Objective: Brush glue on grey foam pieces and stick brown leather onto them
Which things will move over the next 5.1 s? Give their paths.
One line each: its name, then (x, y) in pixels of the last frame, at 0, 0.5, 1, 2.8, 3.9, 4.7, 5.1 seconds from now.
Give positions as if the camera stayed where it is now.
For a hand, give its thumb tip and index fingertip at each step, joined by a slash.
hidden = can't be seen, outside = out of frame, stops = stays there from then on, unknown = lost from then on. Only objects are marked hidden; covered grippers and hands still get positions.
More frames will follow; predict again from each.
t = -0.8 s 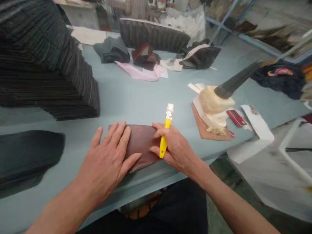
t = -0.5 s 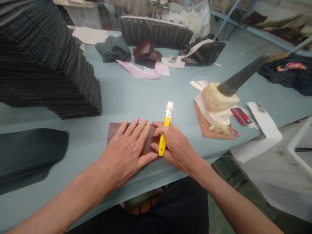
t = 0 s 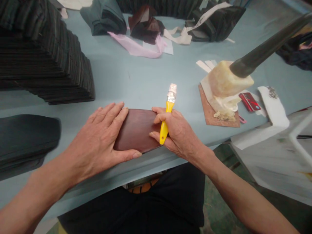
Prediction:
yellow-handled glue brush: (168, 114) (170, 113) (169, 113) (211, 125) (211, 126) (208, 128) (205, 125)
brown leather piece with grey foam backing: (135, 130) (133, 132) (134, 133) (146, 129) (156, 127) (159, 128) (161, 129)
left hand: (138, 150)/(128, 109) (126, 155)/(123, 111) (113, 180)/(116, 129) (152, 147)/(170, 123) (166, 165)/(183, 134) (170, 157)/(181, 127) (163, 148)/(179, 124)
right hand: (151, 133)/(154, 125) (154, 133)/(156, 124) (154, 132)/(156, 123) (192, 128)/(197, 128) (194, 130)/(197, 131) (192, 133)/(196, 130) (183, 127)/(193, 124)

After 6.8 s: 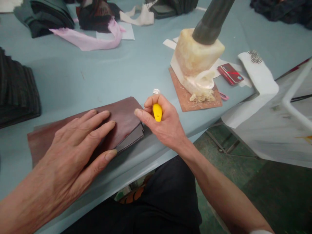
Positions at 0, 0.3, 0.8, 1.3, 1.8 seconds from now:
yellow-handled glue brush: (157, 106) (154, 105) (141, 91) hidden hidden
brown leather piece with grey foam backing: (89, 133) (86, 136) (78, 144) hidden hidden
left hand: (103, 152)/(117, 124) (109, 154)/(116, 126) (115, 141)/(106, 115) unknown
right hand: (128, 112)/(147, 108) (132, 111)/(143, 108) (117, 100)/(123, 94) unknown

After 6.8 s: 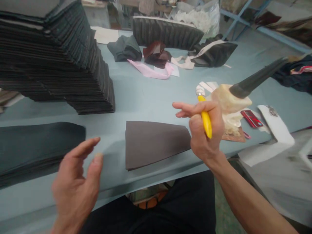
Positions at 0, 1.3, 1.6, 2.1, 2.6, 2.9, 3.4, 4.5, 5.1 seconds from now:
yellow-handled glue brush: (204, 112) (207, 141) (207, 137) (206, 135) (200, 126) (196, 119) (191, 112) (206, 133) (203, 135)
stack of grey foam pieces: (155, 144) (152, 140) (152, 141) (154, 138) (153, 127) (153, 119) (151, 110) (154, 110) (154, 110)
dark-backed leather piece: (34, 146) (34, 146) (34, 146) (34, 146) (34, 146) (34, 146) (34, 146) (27, 148) (28, 148)
right hand: (191, 115)/(192, 114) (181, 149)/(193, 142) (182, 147)/(192, 141) (181, 145)/(191, 139) (178, 136)/(188, 130) (175, 128)/(184, 124) (172, 121)/(181, 118) (181, 141)/(190, 138) (182, 138)/(191, 138)

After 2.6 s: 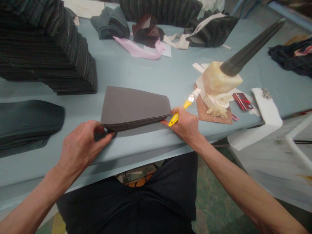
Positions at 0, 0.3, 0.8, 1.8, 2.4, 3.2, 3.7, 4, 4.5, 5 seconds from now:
yellow-handled glue brush: (184, 107) (181, 101) (177, 94) (189, 113) (185, 115) (183, 121) (186, 122) (182, 124) (180, 122) (197, 111)
stack of grey foam pieces: (135, 108) (135, 100) (134, 90) stops
dark-backed leather piece: (25, 120) (25, 120) (25, 120) outside outside (117, 137) (138, 138) (135, 135) (133, 135) (137, 106)
left hand: (109, 132)/(100, 132) (110, 123)/(101, 123) (111, 112)/(104, 113) (32, 134)/(18, 124) (22, 120)/(31, 120) (136, 145)/(139, 136) (159, 146)/(155, 133) (157, 148)/(153, 133) (157, 146)/(153, 130) (132, 129)/(138, 115)
right hand: (161, 118)/(173, 113) (159, 110)/(170, 107) (157, 104)/(167, 100) (164, 122)/(175, 120) (165, 120)/(176, 120) (167, 125)/(172, 126) (166, 128)/(172, 128) (165, 130)/(168, 130) (164, 129)/(167, 127) (180, 115)/(182, 117)

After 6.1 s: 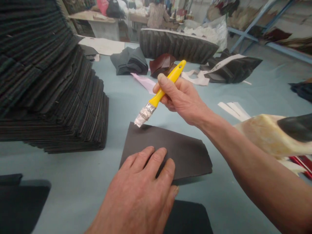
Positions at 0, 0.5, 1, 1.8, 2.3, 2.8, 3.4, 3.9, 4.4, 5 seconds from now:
yellow-handled glue brush: (160, 94) (149, 91) (146, 91) (147, 87) (150, 88) (163, 89) (192, 94) (223, 101) (264, 103) hidden
left hand: (171, 183)/(172, 165) (169, 183)/(172, 165) (169, 180)/(172, 165) (163, 182)/(173, 163) (166, 181)/(172, 164) (163, 176)/(172, 162) (157, 180)/(173, 162) unknown
right hand: (152, 68)/(155, 93) (135, 65)/(143, 93) (127, 74)/(140, 97) (130, 74)/(142, 96) (133, 79)/(145, 98) (140, 78)/(158, 98) (173, 84)/(183, 104) (204, 93)/(209, 111) (246, 94)/(238, 113) unknown

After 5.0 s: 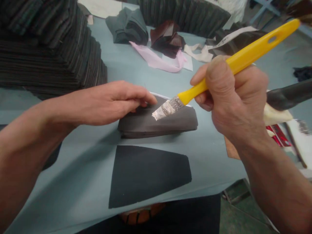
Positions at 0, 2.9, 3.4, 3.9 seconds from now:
yellow-handled glue brush: (222, 73) (221, 88) (244, 89) outside
right hand: (199, 55)/(189, 89) (205, 87)/(199, 105) (224, 95)/(220, 105) (302, 82)/(256, 98)

